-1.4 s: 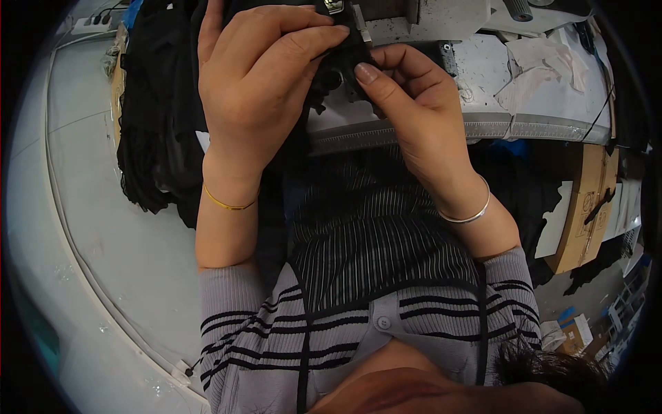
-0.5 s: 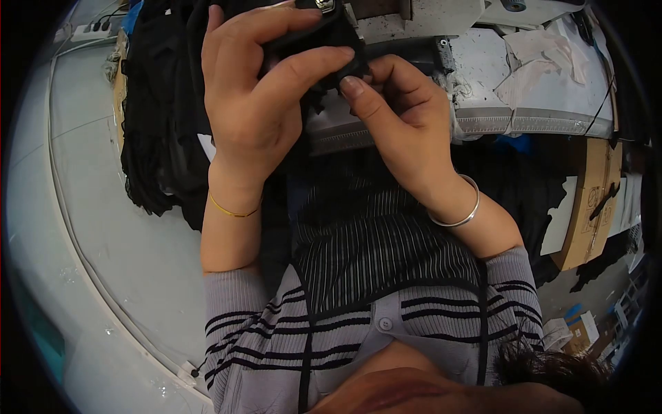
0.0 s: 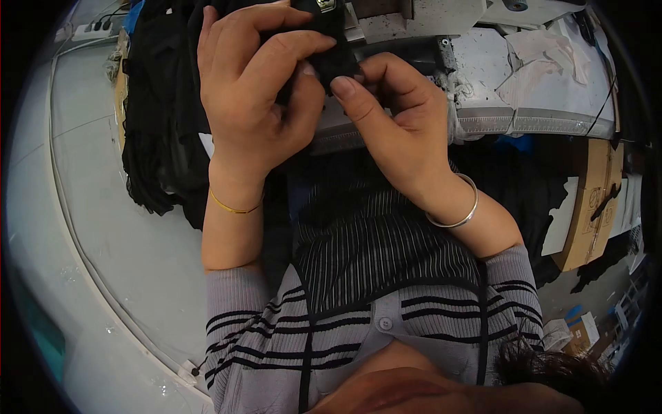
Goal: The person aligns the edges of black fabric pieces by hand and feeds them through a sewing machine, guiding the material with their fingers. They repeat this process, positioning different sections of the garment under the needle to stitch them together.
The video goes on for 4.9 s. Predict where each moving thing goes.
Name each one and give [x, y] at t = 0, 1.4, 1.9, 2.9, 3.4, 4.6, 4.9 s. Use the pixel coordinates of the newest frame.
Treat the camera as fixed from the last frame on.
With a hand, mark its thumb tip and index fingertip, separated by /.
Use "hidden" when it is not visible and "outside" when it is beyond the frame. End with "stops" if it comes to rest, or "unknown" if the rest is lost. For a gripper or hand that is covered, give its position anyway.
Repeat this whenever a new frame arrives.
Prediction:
sheer black garment: [326, 62] [307, 68] [256, 110] [433, 197] [293, 239] [161, 97] [144, 107]
left hand: [297, 67]/[328, 39] [315, 37]/[336, 20] outside [288, 261]/[225, 235] [253, 273]/[246, 258] [143, 85]/[139, 90] [171, 131]/[166, 136]
right hand: [334, 90]/[345, 89] [361, 83]/[335, 52] [338, 72]/[305, 26] unknown

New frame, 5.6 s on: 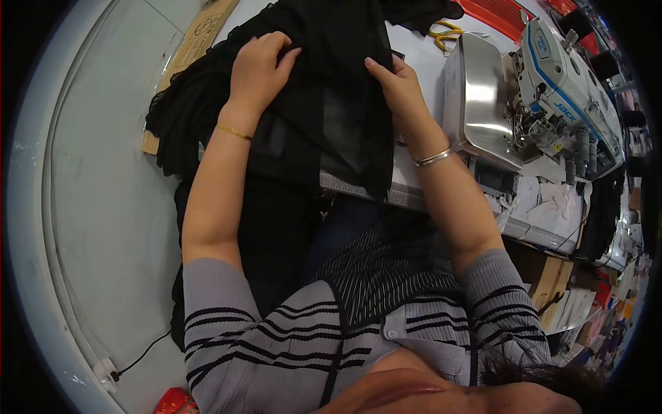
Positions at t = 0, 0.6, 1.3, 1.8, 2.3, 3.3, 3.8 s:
sheer black garment: [331, 93] [328, 139] [452, 239] [393, 158] [401, 155] [414, 246] [411, 212]
left hand: [296, 54]/[288, 48] [442, 245]/[451, 198] [360, 115]/[367, 107] [351, 124]/[360, 118] [354, 119]/[364, 115] [405, 238]/[404, 226] [416, 100]/[419, 98]
right hand: [364, 60]/[359, 62] [421, 197]/[413, 189] [561, 269]/[554, 250] [630, 286]/[636, 258] unknown

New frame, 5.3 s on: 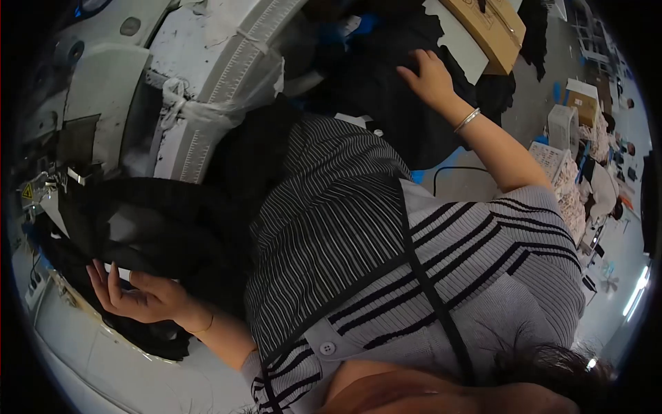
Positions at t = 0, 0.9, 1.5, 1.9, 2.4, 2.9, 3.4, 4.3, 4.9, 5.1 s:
black fabric panel: [393, 88] [411, 89] [431, 112] [435, 169] [322, 186] [258, 321] [175, 268] [158, 267] [196, 309] [199, 307]
left hand: [125, 274]/[105, 263] [243, 183]/[245, 173] [416, 169]/[417, 141] [386, 231]/[373, 220] [262, 338]/[235, 308] [225, 379]/[217, 376] [110, 318]/[105, 316] [119, 315]/[108, 309] [179, 332]/[171, 327] [171, 326]/[168, 320]
right hand: [404, 66]/[408, 61] [398, 95]/[404, 84] [416, 161]/[419, 154] [405, 126]/[406, 87] [468, 128]/[464, 115] [363, 257]/[334, 237] [170, 245]/[171, 239] [205, 213]/[212, 214] [194, 279]/[205, 272] [199, 253]/[209, 255]

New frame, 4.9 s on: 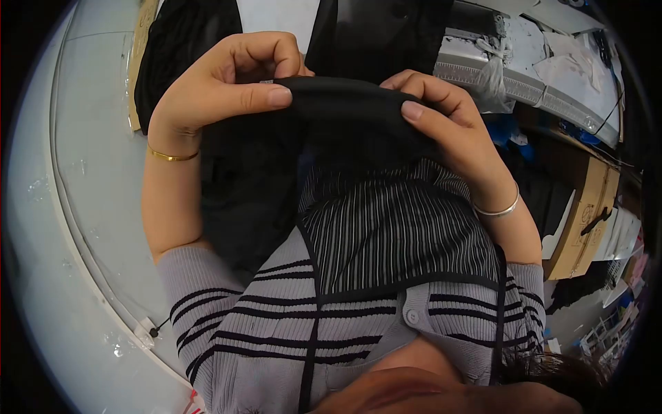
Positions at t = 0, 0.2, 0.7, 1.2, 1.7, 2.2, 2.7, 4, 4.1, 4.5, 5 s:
sheer black garment: [378, 41] [378, 41] [378, 41] outside [334, 87] [325, 129] [314, 144] [340, 114] [337, 114] [352, 113] [350, 140]
black fabric panel: [346, 119] [342, 122] [371, 117] [392, 74] [349, 121] [336, 143] [311, 159] [341, 136] [339, 136] [339, 128] [349, 121]
left hand: [293, 101]/[279, 88] [297, 86]/[291, 80] [352, 101]/[362, 82] outside [302, 43]/[314, 14] [307, 95]/[304, 87] [330, 85]/[335, 74] [313, 106]/[310, 112] [311, 115]/[307, 123] [328, 105]/[326, 93] [337, 102]/[348, 96]
right hand: [401, 108]/[399, 118] [418, 107]/[412, 117] [388, 130]/[379, 71] [412, 67]/[417, 64] [370, 94]/[381, 89] [350, 115]/[356, 106] [324, 142]/[320, 134] [368, 139]/[363, 125] [364, 141]/[366, 125] [365, 136]/[367, 122] [368, 116]/[376, 113]

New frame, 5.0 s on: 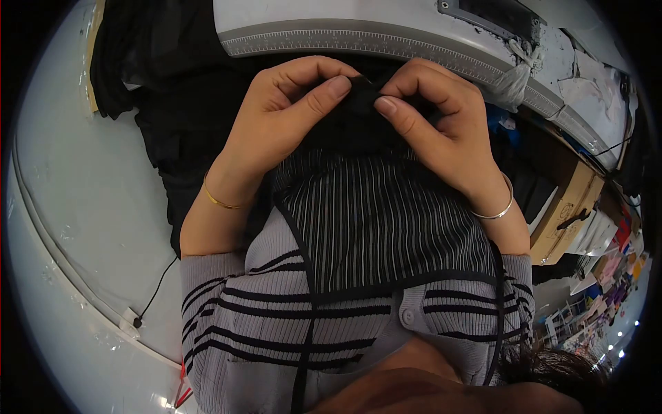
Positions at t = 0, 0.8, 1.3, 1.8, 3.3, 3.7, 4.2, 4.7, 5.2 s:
sheer black garment: [352, 129] [348, 137] [406, 32] [478, 39] [384, 97] [433, 58] [457, 16] [473, 38] [484, 83]
black fabric panel: [357, 112] [352, 115] outside outside outside outside outside outside outside
left hand: [346, 88]/[358, 79] [325, 83]/[336, 74] unknown
right hand: [382, 109]/[390, 106] [384, 122]/[393, 114] outside [495, 7]/[491, 10] [345, 143]/[358, 96] [506, 8]/outside [487, 13]/outside [513, 36]/[544, 10] [478, 55]/[500, 14]

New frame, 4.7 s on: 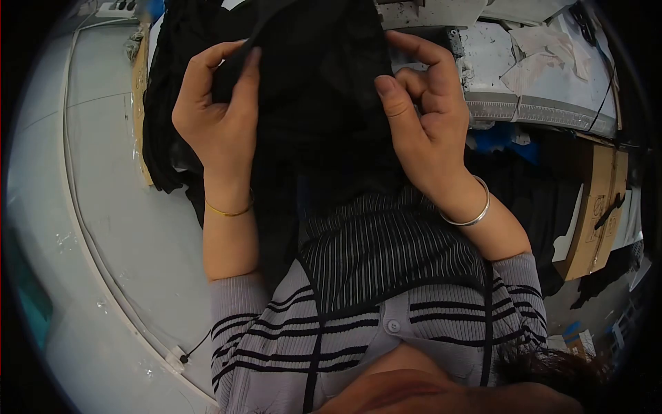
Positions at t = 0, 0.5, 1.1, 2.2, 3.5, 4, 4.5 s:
sheer black garment: [341, 109] [369, 133] [356, 105] [323, 172] [326, 104] [368, 126] [358, 94]
black fabric panel: [284, 47] [325, 48] [352, 53] [279, 102] [293, 42] [311, 29] [337, 37]
left hand: [258, 56]/[243, 48] [354, 111]/[359, 99] [347, 32]/[349, 21] [207, 75]/[217, 59] [258, 73]/[247, 51] [350, 92]/[350, 91] [328, 42]/[329, 34]
right hand: [378, 83]/[392, 38] [380, 107]/[379, 64] [364, 55]/[372, 56] [310, 155]/[320, 153] [366, 79]/[352, 21] [379, 82]/[379, 67] [377, 70]/[380, 61]

